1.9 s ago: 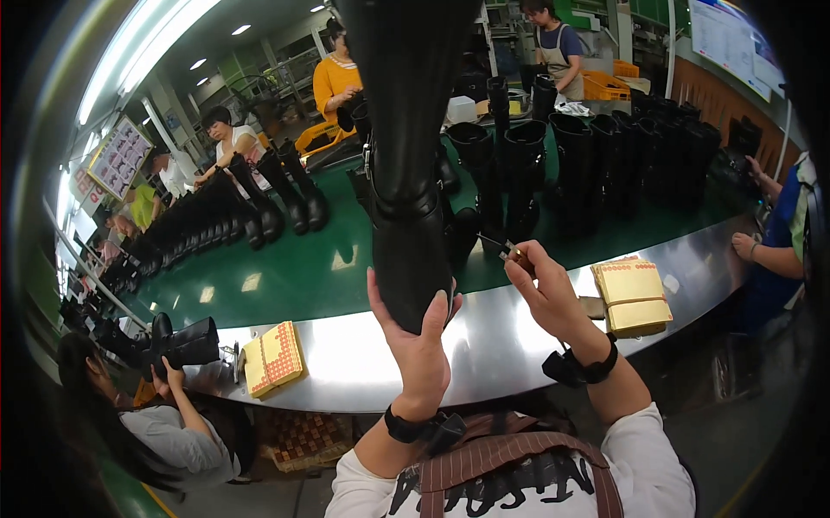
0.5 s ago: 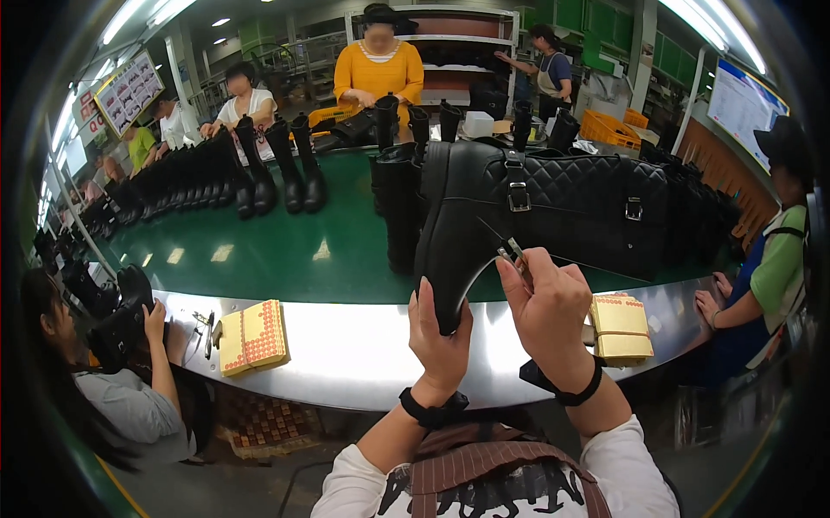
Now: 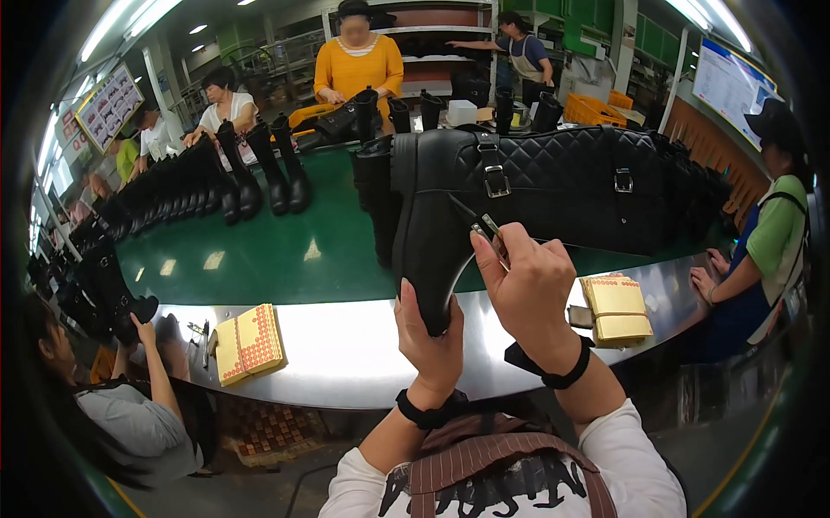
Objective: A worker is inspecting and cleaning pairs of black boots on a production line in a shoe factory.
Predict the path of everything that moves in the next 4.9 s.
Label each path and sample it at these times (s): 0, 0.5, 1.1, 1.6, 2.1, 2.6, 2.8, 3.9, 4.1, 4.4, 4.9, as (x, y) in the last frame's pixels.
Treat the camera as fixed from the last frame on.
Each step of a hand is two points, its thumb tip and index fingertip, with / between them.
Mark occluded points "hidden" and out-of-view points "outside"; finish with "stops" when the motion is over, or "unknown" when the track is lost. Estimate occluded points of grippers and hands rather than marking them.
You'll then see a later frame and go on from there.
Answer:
black quilted tall boot: (516, 194) (499, 192) (306, 172) (283, 182) (307, 184) (325, 183) (324, 183) (314, 185) (313, 177) (305, 180) (263, 166)
small metal thread snips: (481, 224) (526, 226) (487, 273) (463, 281) (421, 247) (414, 240) (415, 239) (415, 241) (416, 240) (475, 223) (499, 310)
left hand: (450, 298)/(402, 280) (437, 297)/(379, 270) (345, 275)/(307, 276) (315, 279)/(305, 281) (314, 307)/(338, 298) (325, 314)/(354, 303) (327, 315)/(355, 302) (329, 321)/(360, 305) (332, 321)/(360, 305) (331, 320)/(354, 303) (284, 235)/(267, 246)
right hand: (474, 237)/(502, 259) (510, 243)/(530, 262) (482, 287)/(503, 297) (460, 295)/(482, 302) (421, 255)/(428, 264) (418, 247)/(426, 259) (417, 249)/(425, 260) (417, 249)/(424, 261) (417, 247)/(425, 261) (469, 233)/(466, 258) (504, 320)/(517, 326)

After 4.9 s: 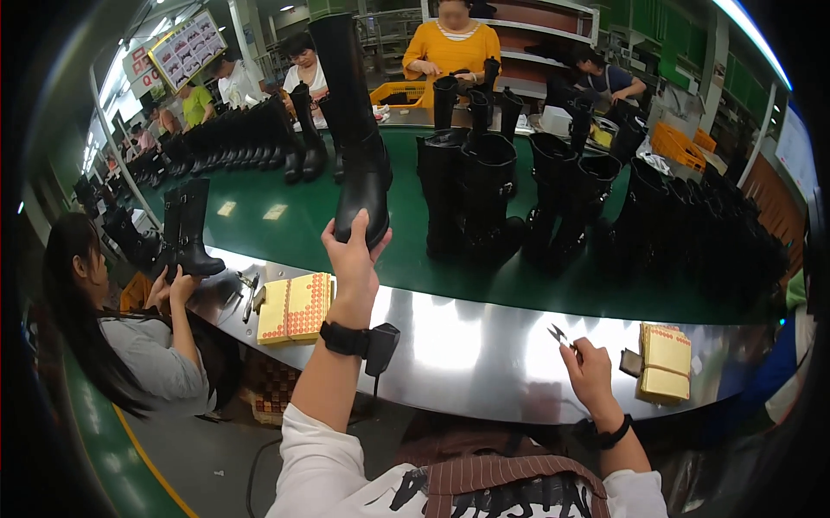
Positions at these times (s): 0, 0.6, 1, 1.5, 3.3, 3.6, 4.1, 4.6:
black quilted tall boot: (355, 136) (382, 119) (410, 137) (394, 135) stops
black quilted tall boot: hidden (440, 140) (440, 140) (441, 130) (596, 131) (599, 144) (590, 146) (364, 99)
small metal thread snips: (560, 337) (566, 387) hidden hidden (568, 170) (561, 165) (605, 137) (622, 277)
left hand: (364, 211)/(341, 217) (398, 158)/(380, 169) (420, 173)/(398, 179) (454, 187)/(430, 170) (541, 289)/(563, 246) (550, 279)/(566, 254) (537, 284)/(562, 255) (405, 212)/(367, 181)
right hand: (562, 349)/(572, 357) (567, 399)/(574, 390) (606, 382)/(610, 375) (742, 314)/(742, 312) (563, 181)/(595, 184) (560, 174)/(587, 181) (596, 148)/(623, 161) (623, 289)/(635, 291)

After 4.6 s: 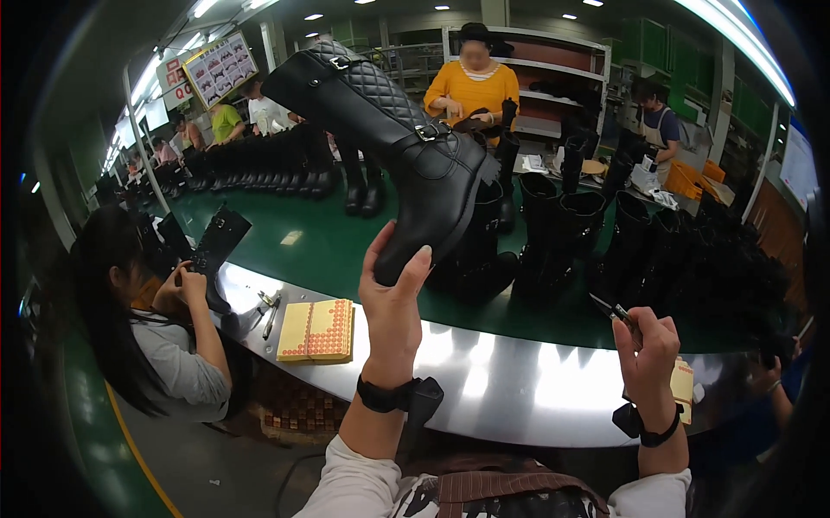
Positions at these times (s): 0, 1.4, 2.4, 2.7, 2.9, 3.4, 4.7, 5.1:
black quilted tall boot: (396, 149) (462, 155) (494, 181) (510, 195) stops
small metal thread snips: (615, 312) hidden (706, 368) (693, 378) (698, 385) (698, 385) hidden hidden
black buckled tall boot: (450, 228) (450, 228) (450, 228) (450, 228) (450, 228) (450, 228) (512, 337) (517, 366)
black buckled tall boot: (480, 243) (480, 243) (480, 243) (480, 243) (480, 243) (480, 243) (619, 367) (635, 362)
left hand: (430, 254)/(397, 224) (432, 211)/(426, 199) (369, 185)/(368, 180) (422, 245)/(420, 239) (502, 288)/(496, 273) (535, 266)/(514, 247) (527, 397)/(467, 327) (507, 438)/(538, 421)
right hand: (615, 323)/(627, 324) (532, 437)/(542, 429) (703, 384)/(712, 375) (691, 382)/(698, 376) (651, 393)/(654, 394) (569, 429)/(574, 432) (585, 416)/(612, 393) (560, 391)/(572, 347)

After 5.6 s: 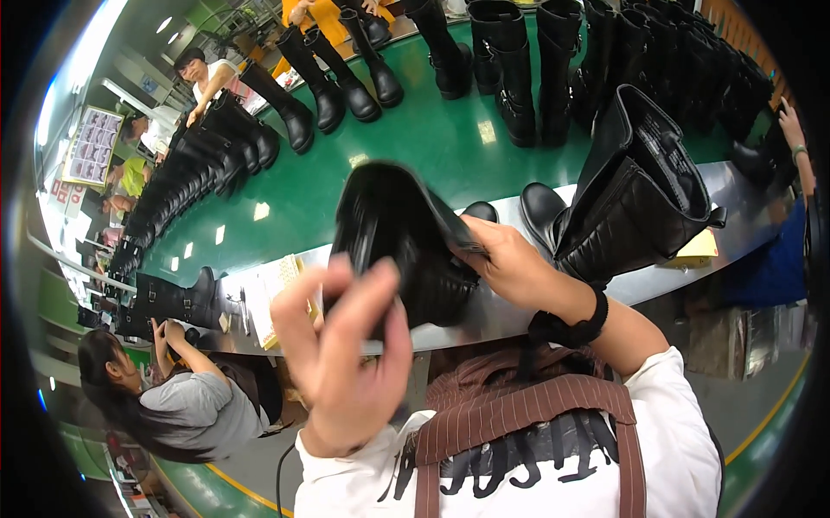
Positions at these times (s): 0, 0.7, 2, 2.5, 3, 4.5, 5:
black buckled tall boot: (409, 253) (400, 254) (413, 236) (413, 236) (413, 236) (540, 324) (443, 133)
black buckled tall boot: (622, 207) (622, 207) (633, 204) (626, 204) (620, 198) (628, 302) (565, 115)
left hand: (387, 319)/(371, 279) (466, 311)/(457, 293) (566, 266)/(551, 253) (568, 277)/(561, 282) (584, 297)/(586, 302) (483, 232)/(509, 224) (451, 231)/(494, 211)
right hand: (464, 257)/(447, 224) (468, 291)/(480, 310) (629, 274)/(666, 204) (582, 290)/(585, 258) (586, 285)/(591, 241) (596, 208)/(564, 210) (618, 211)/(582, 205)

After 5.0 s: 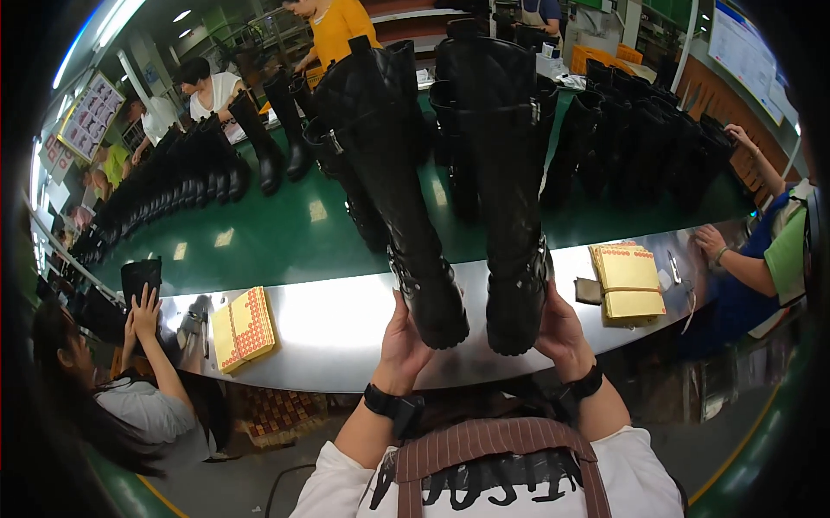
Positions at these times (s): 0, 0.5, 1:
black buckled tall boot: (396, 201) (411, 199) (403, 218)
black buckled tall boot: (506, 194) (499, 196) (490, 211)
right hand: (549, 281)/(516, 275) (547, 280)/(514, 273) (529, 298)/(493, 284)

